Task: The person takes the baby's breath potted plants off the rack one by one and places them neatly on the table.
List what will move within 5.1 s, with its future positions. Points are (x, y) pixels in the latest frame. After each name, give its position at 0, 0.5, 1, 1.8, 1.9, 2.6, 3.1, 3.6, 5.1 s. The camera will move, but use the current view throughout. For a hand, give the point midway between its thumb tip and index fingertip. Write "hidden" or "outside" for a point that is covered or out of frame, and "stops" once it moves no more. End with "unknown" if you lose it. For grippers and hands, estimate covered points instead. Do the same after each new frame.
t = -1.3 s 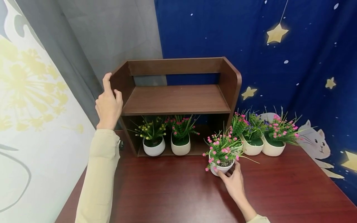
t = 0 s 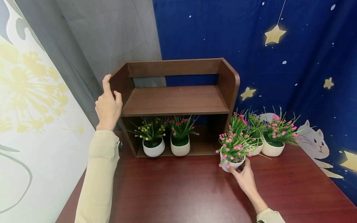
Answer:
pink-flowered plant in white tapered pot: (234, 152) (234, 152) (235, 151) (240, 152) stops
right hand: (233, 161) (236, 159) (232, 160) (237, 159) (238, 159) (242, 175) (220, 175) (205, 163) (180, 144)

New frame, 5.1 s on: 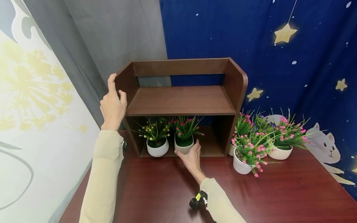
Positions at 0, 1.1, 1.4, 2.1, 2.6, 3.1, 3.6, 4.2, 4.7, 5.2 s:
pink-flowered plant in cream oval pot: (185, 136) (190, 141) (194, 145) (211, 157) (221, 164) (233, 173) (240, 177) (258, 186) (271, 194) (284, 193)
right hand: (184, 145) (188, 150) (193, 155) (210, 168) (220, 177) (230, 187) (238, 193) (257, 202) (267, 205) unknown

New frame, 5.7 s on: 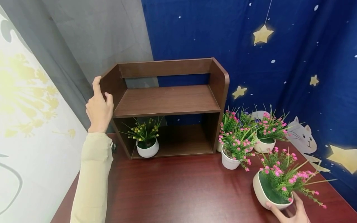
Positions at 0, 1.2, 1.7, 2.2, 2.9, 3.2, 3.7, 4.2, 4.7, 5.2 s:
pink-flowered plant in cream oval pot: (278, 183) (260, 156) (257, 154) stops
right hand: (279, 196) (261, 165) (257, 163) (259, 165) (252, 183) (248, 186) (238, 188) (229, 188) (223, 189) (219, 189)

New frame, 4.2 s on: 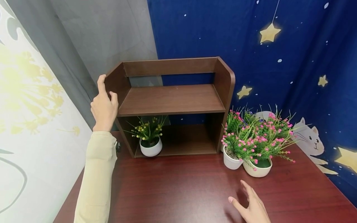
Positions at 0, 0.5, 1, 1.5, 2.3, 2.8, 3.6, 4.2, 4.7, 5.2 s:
right hand: (233, 189) (226, 190) (222, 190) (214, 188) (202, 185) (193, 178) (184, 171) (170, 165) (158, 155) (158, 149)

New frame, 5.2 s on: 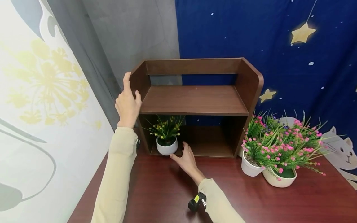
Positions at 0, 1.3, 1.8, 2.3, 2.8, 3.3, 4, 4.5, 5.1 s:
yellow-flowered plant in round white pot: (167, 138) (169, 138) (176, 144) (184, 148) (192, 154) (202, 162) (221, 174) (236, 183) (260, 190)
right hand: (174, 148) (169, 146) (177, 151) (185, 156) (193, 162) (202, 170) (222, 184) (239, 192) (258, 199)

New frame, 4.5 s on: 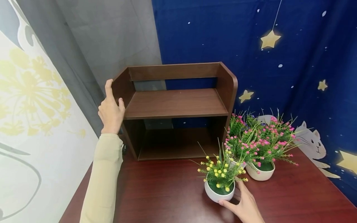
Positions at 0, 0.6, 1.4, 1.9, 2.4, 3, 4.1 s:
yellow-flowered plant in round white pot: (220, 180) (242, 184) (267, 184) (285, 186) (302, 183) (296, 169) (288, 158)
right hand: (224, 189) (242, 193) (267, 195) (286, 195) (303, 193) (298, 178) (290, 164)

